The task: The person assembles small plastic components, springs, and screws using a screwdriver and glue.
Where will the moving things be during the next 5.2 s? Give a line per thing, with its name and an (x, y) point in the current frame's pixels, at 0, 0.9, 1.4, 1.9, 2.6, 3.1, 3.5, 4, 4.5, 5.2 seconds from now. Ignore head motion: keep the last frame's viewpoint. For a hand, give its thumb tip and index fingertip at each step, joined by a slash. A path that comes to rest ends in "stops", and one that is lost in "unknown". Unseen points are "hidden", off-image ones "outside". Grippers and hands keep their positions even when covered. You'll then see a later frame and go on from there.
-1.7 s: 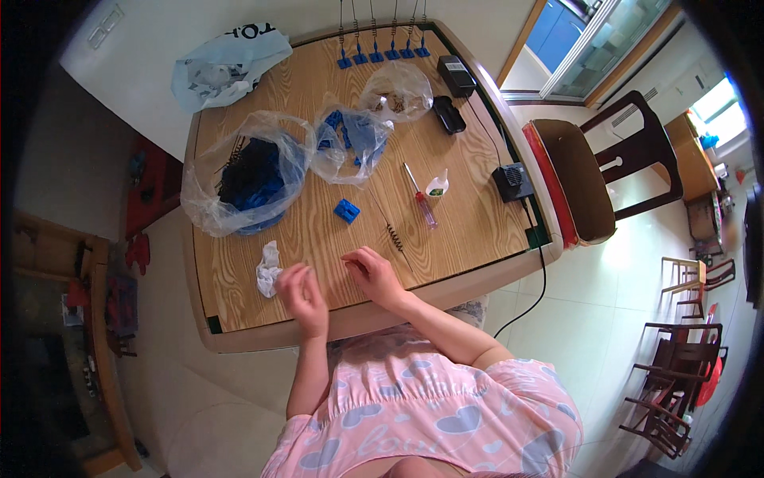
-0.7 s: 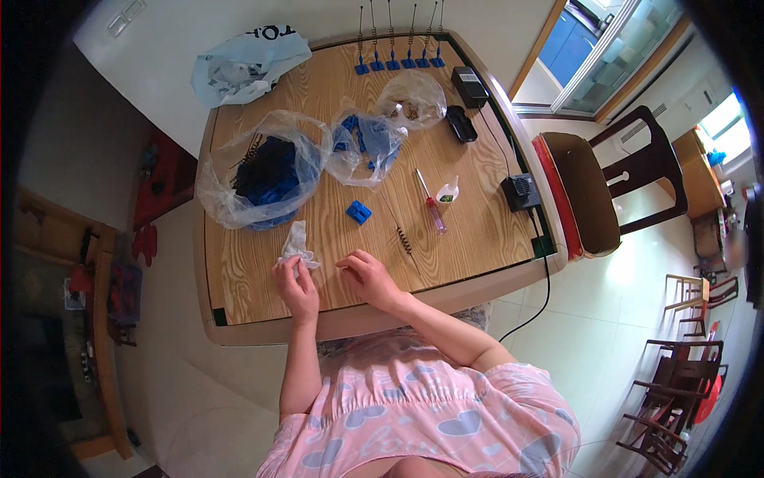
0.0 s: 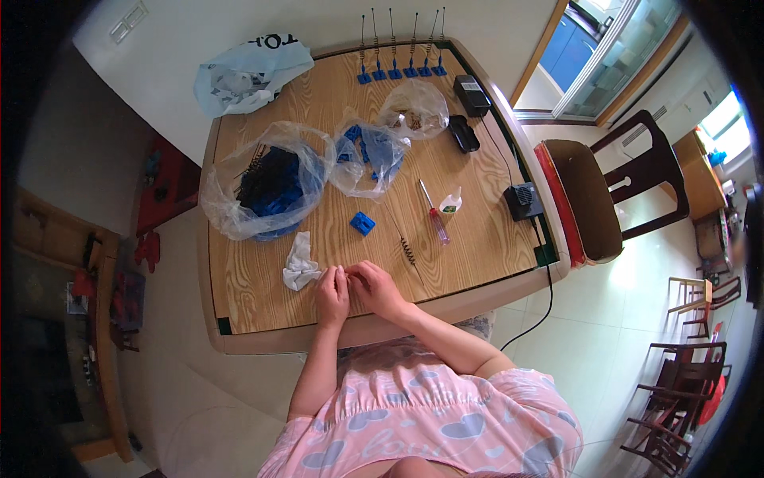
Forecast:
right hand: (354, 279)/(350, 272) (357, 274)/(355, 269) (357, 274)/(356, 268) (372, 265)/(371, 260) (467, 195)/(473, 185) (457, 190)/(460, 185) (458, 189)/(459, 185) (452, 200)/(458, 186) (456, 204)/(461, 189) (456, 203)/(464, 191)

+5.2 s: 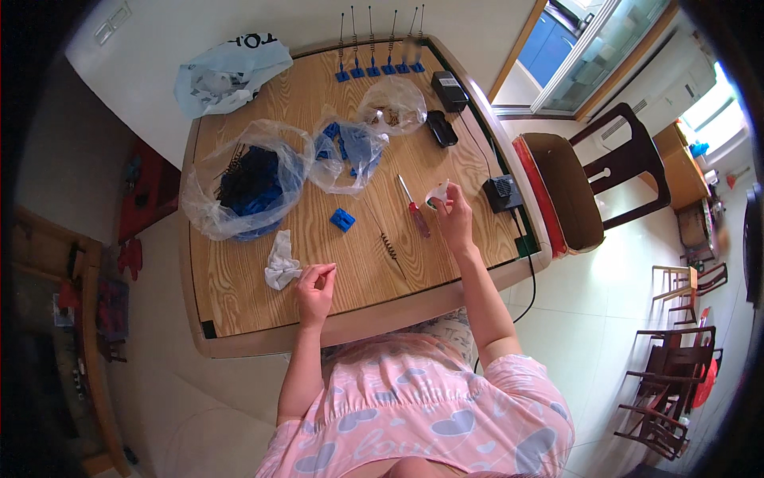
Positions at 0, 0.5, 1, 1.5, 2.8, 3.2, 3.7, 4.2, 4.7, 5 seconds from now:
white glue bottle: (437, 196) (438, 197) (437, 198) (435, 200) (439, 199) (439, 199) (439, 199) (438, 196) (383, 251) (371, 261)
translucent glue cap: (446, 183) (446, 186) (446, 187) (448, 187) (464, 195) (459, 201) stops
right hand: (435, 198)/(442, 185) (435, 195)/(442, 183) (435, 193)/(440, 181) (439, 187)/(442, 179) (467, 190)/(471, 184) (465, 199)/(470, 188) (445, 208)/(455, 195) (438, 204)/(446, 197) (385, 255)/(392, 247) (372, 271)/(375, 259)

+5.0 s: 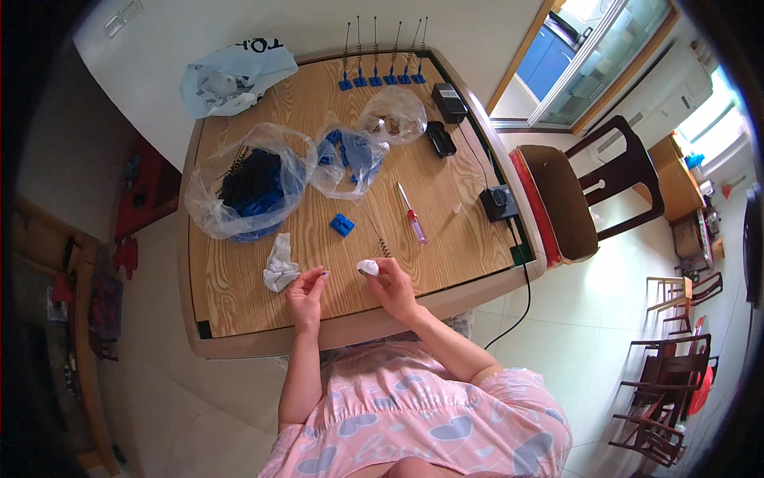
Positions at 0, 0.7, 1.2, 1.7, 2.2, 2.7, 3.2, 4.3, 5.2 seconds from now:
tiny blue plastic tip: (326, 272) (323, 276) (325, 282) (324, 275) (332, 270) (341, 266) (347, 263) stops
white glue bottle: (368, 266) (365, 275) (358, 283) (361, 277) (367, 270) (373, 268) stops
left hand: (323, 275)/(321, 269) (322, 280)/(319, 274) (321, 284)/(319, 278) (315, 277)/(318, 276) (322, 272)/(327, 272) (332, 269)/(337, 269) (338, 265)/(342, 265) stops
right hand: (369, 276)/(372, 265) (366, 283)/(370, 271) (359, 290)/(362, 277) (364, 288)/(365, 273) (373, 279)/(373, 263) (382, 274)/(379, 259) stops

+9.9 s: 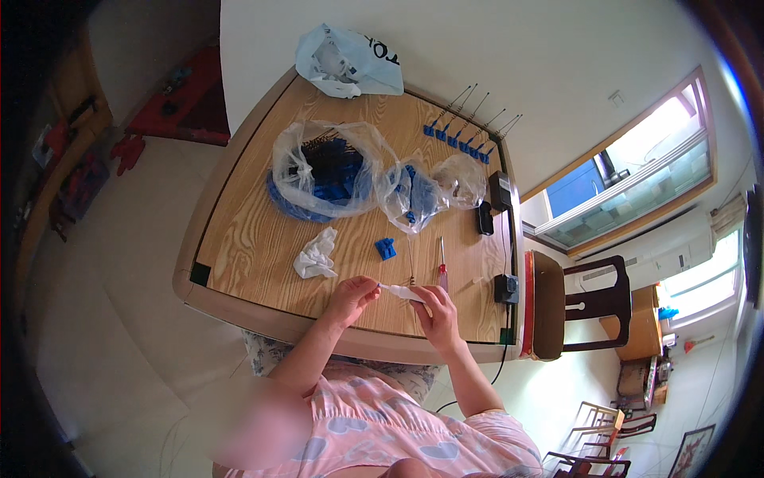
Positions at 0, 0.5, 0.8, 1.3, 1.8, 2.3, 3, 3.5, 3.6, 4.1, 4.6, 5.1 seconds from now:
white glue bottle: (403, 292) (404, 292) (403, 291) (403, 291) (403, 291) (402, 292) (404, 291) (402, 291) (402, 291) (403, 292) (413, 288) (472, 254)

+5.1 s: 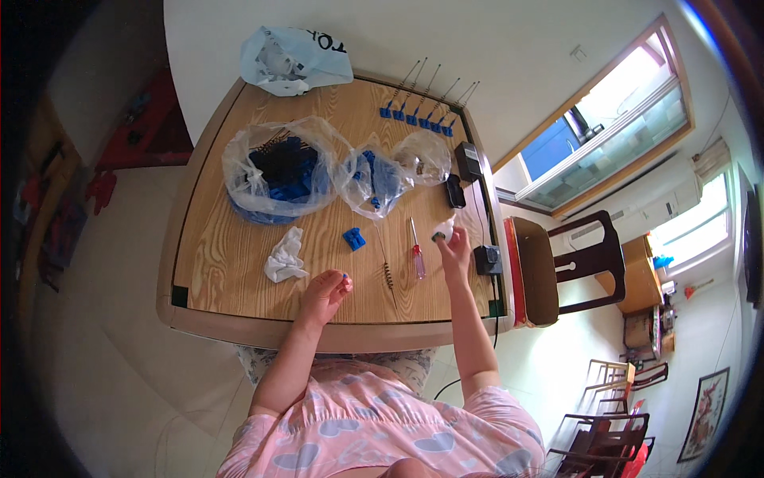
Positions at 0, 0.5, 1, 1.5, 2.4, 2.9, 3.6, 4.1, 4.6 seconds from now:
black coiled spring antenna: (388, 275) (388, 275) (382, 280) (405, 317) (403, 310) (400, 307) (398, 301) stops
right hand: (436, 237)/(445, 227) (439, 241)/(456, 229) (398, 263)/(386, 255) (377, 302)/(378, 299) (377, 294)/(376, 292) (375, 293)/(374, 290) (372, 289)/(372, 286) stops

